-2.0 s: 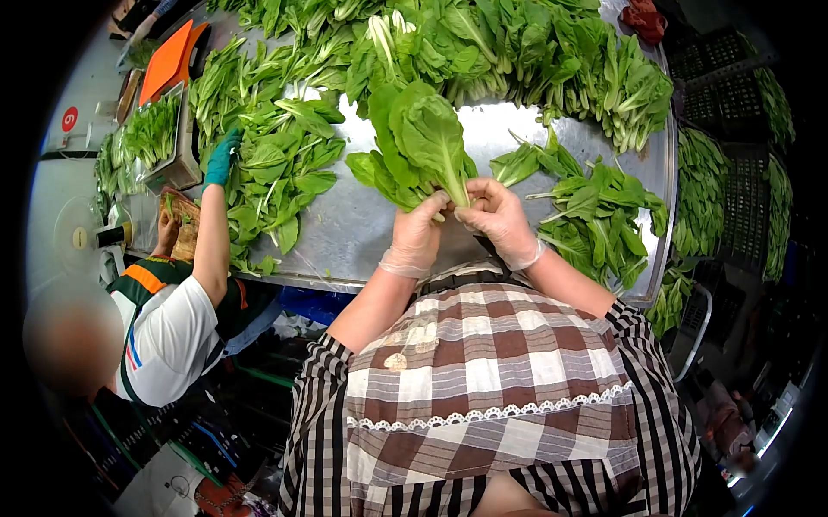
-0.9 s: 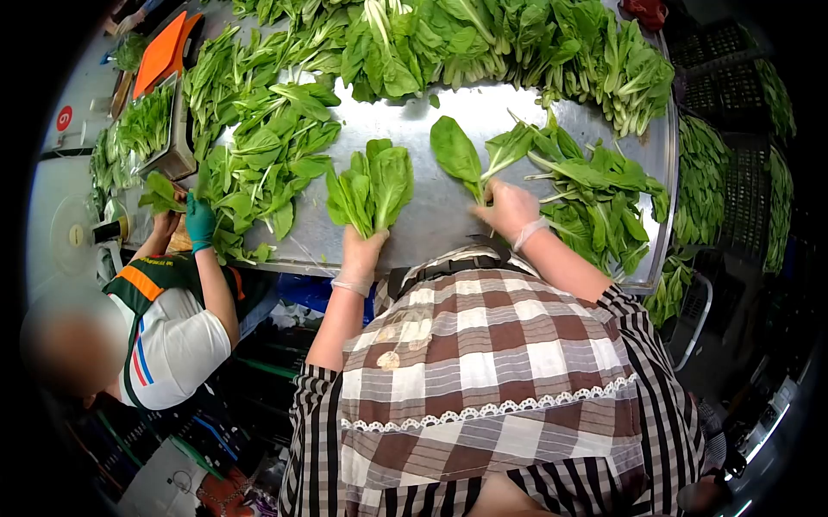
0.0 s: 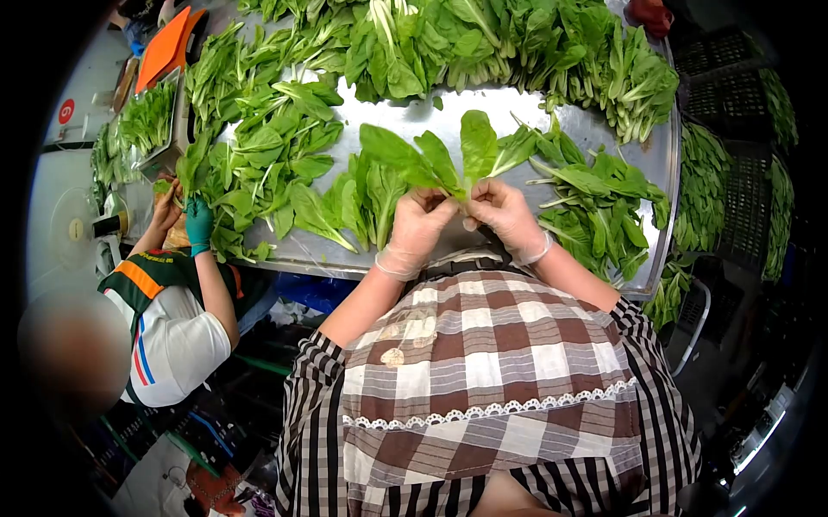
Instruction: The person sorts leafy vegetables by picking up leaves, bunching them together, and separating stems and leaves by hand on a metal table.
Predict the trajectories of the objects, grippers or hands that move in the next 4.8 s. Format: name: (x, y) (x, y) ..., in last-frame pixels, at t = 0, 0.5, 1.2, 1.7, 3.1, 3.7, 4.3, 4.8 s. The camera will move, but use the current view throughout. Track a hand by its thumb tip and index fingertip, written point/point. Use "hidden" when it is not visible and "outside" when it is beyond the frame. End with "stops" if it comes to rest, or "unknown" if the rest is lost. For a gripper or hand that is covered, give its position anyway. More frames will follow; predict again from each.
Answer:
broad-leaved bok choy plant: (442, 158) (440, 158) (422, 167) (395, 179) (371, 201) (371, 201) (371, 201) hidden
single green leaf: hidden hidden hidden (500, 161) (539, 170) hidden hidden hidden
handful of pale-stemmed bok choy: (391, 49) (391, 49) (391, 49) (391, 49) (391, 49) (391, 49) (323, 96) (457, 126)
left hand: (455, 202)/(458, 193) (452, 199)/(458, 191) (459, 210)/(460, 193) (453, 204)/(451, 193) (380, 226)/(338, 188) (430, 30)/(346, 10) (349, 95)/(282, 80) (473, 165)/(519, 150)
right hand: (468, 203)/(468, 196) (469, 201)/(469, 196) (464, 211)/(469, 200) (461, 210)/(467, 206) (540, 227)/(541, 209) (541, 245)/(542, 219) (549, 230)/(549, 206) (551, 170)/(556, 152)

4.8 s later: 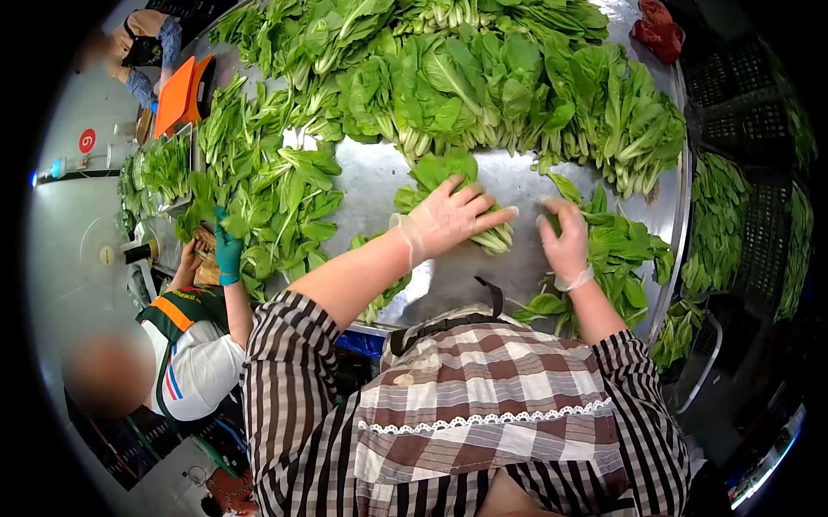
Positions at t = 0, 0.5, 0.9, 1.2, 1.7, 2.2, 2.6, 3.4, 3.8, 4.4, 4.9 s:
handful of pale-stemmed bok choy: (453, 196) (476, 177) stops
small bunch of bok choy stalks: hidden (464, 74) (473, 69) (464, 178) (461, 208) (457, 211) (410, 229) (430, 230) (438, 224) (439, 223) (416, 223)
left hand: (471, 224)/(510, 209) (482, 282)/(481, 250) (481, 248)/(474, 224) (477, 228)/(471, 218) (472, 251)/(473, 240) (465, 250)/(466, 238) (436, 235)/(441, 231) (459, 249)/(460, 233) (462, 249)/(463, 233) (463, 254)/(463, 232) (439, 248)/(442, 232)
right hand: (542, 221)/(546, 205) (484, 110)/(494, 98) (493, 115)/(494, 114) (484, 230)/(488, 222) (480, 255)/(484, 250) (477, 254)/(478, 248) (482, 245)/(493, 240) (478, 261)/(480, 259) (487, 258)/(486, 256) (485, 268)/(487, 256) (505, 219)/(512, 209)

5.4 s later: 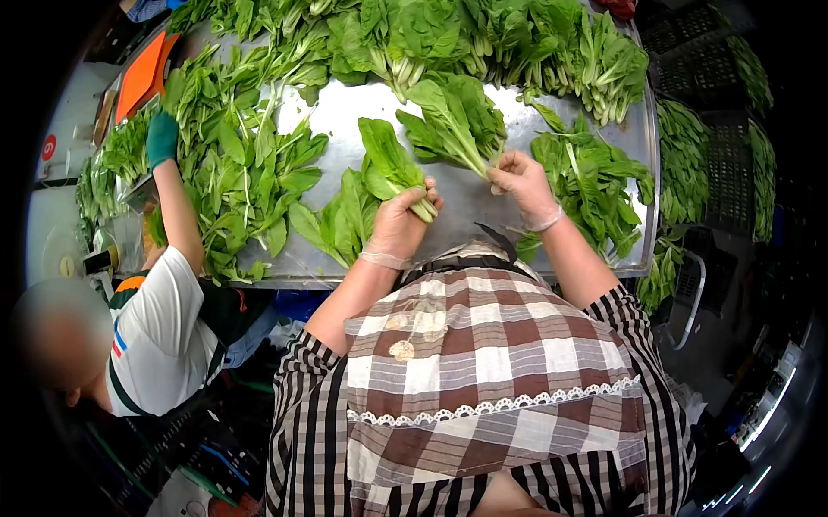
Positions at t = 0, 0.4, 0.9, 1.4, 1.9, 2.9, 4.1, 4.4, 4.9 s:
small bunch of bok choy stalks: (393, 164) (401, 171) (404, 157) (401, 150) (416, 157) (365, 173) (405, 157) (403, 154) (396, 161)
leafy bok choy stalk: (450, 127) (417, 145) (483, 136) (485, 134) (617, 174) hidden hidden hidden hidden
small bok choy stalk: hidden hidden hidden hidden hidden (437, 128) (451, 141) hidden hidden
left hand: (421, 190)/(426, 177) (446, 185)/(443, 179) (447, 189)/(442, 175) (444, 188)/(438, 167) (446, 187)/(446, 177) (404, 186)/(403, 179) (442, 186)/(442, 176) (441, 187)/(443, 177) (434, 176)/(441, 171)
right hand: (490, 171)/(495, 167) (462, 204)/(473, 199) (461, 200)/(461, 195) (465, 196)/(462, 195) (582, 205)/(583, 201) (451, 171)/(453, 167) (453, 195)/(465, 188) (453, 194)/(463, 183) (517, 180)/(511, 182)

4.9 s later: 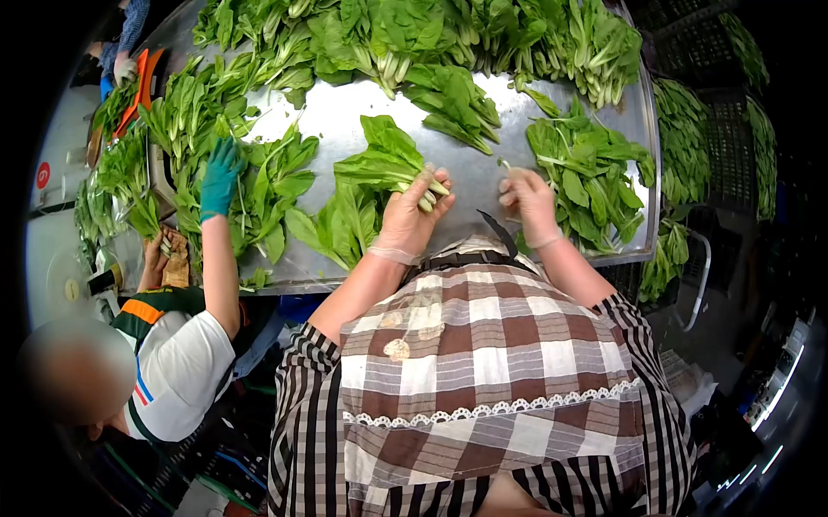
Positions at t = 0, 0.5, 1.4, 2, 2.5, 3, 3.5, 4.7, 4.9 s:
small bunch of bok choy stalks: (388, 160) (372, 159) (388, 154) (403, 156) (398, 152) (392, 142) (379, 151) (413, 149) (389, 142)
small bok choy stalk: hidden hidden hidden hidden (464, 104) (464, 129) (449, 135) (476, 141) hidden
left hand: (429, 173)/(436, 167) (424, 178)/(421, 171) (437, 186)/(435, 174) (437, 190)/(439, 181) (431, 181)/(439, 176) (443, 173)/(438, 158) (434, 178)/(432, 164) (452, 183)/(453, 173) (428, 170)/(435, 169)
right hand: (514, 171)/(508, 173) (457, 176)/(462, 171) (449, 192)/(454, 187) (445, 196)/(452, 189) (486, 138)/(495, 129) (443, 187)/(458, 181) (446, 193)/(446, 188) (449, 198)/(463, 192) (463, 192)/(474, 195)

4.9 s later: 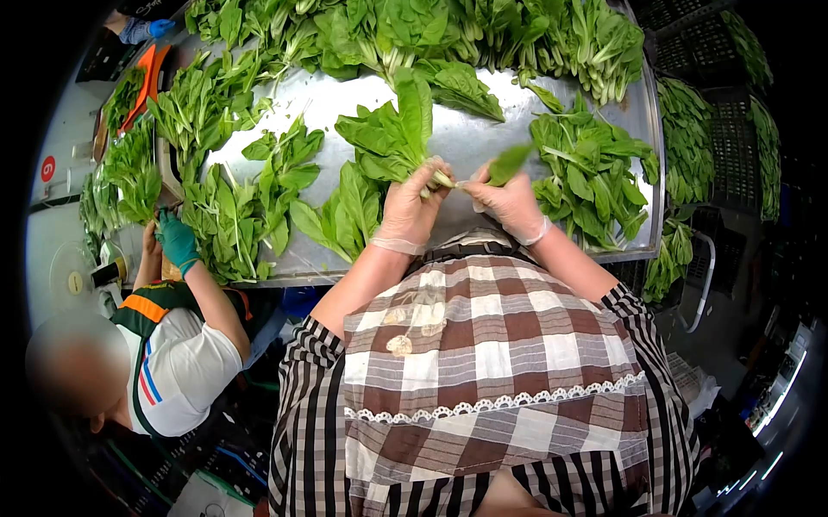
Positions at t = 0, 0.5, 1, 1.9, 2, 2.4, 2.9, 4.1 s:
small bunch of bok choy stalks: (392, 134) (430, 189) (389, 181) stops
light green bok choy sprig: hidden hidden hidden (436, 131) (425, 140) (447, 140) (429, 145) (397, 154)
left hand: (431, 163)/(439, 162) (437, 233)/(427, 212) (426, 241)/(423, 240) (456, 171)/(455, 166) (456, 170)/(456, 164) (460, 175)/(460, 166) (464, 180)/(466, 173) (438, 165)/(440, 159)
right hand: (466, 186)/(477, 188) (463, 219)/(464, 207) (422, 221)/(416, 206) (467, 177)/(472, 175) (464, 183)/(469, 179) (476, 179)/(475, 184) (507, 182)/(502, 183) (488, 124)/(495, 117)

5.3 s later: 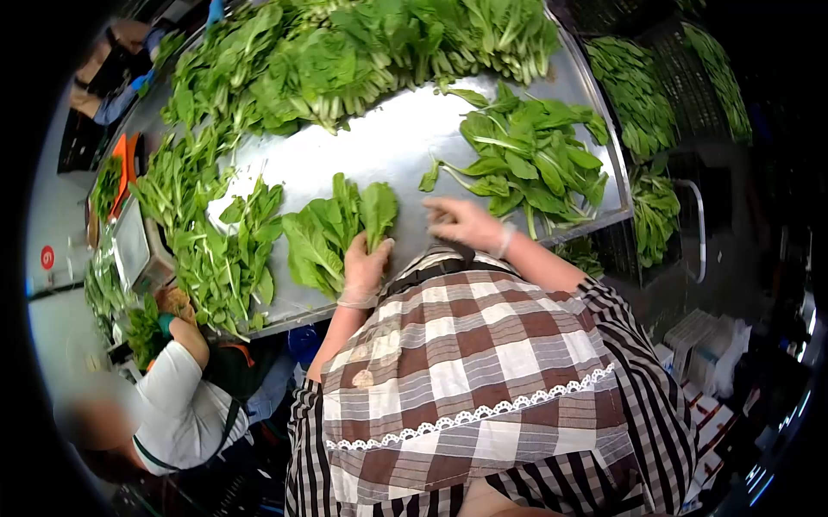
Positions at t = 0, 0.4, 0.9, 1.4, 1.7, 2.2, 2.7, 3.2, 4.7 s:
large bunch of bok choy: hidden (323, 71) (323, 71) (323, 71) (323, 71) (296, 70) (249, 107) (388, 167) (388, 167)
left hand: (389, 244)/(381, 234) (394, 253)/(386, 241) (412, 198)/(417, 191) (396, 203)/(403, 191) (300, 116)/(299, 120) (294, 98)/(308, 103) (273, 149)/(293, 149) (458, 227)/(445, 214) (392, 232)/(388, 233)
right hand: (434, 227)/(429, 200) (490, 167)/(496, 148) (458, 131)/(453, 126) (405, 138)/(402, 127) (340, 141)/(353, 114) (313, 104)/(324, 114) (295, 142)/(306, 149) (488, 170)/(492, 152) (417, 199)/(429, 185)

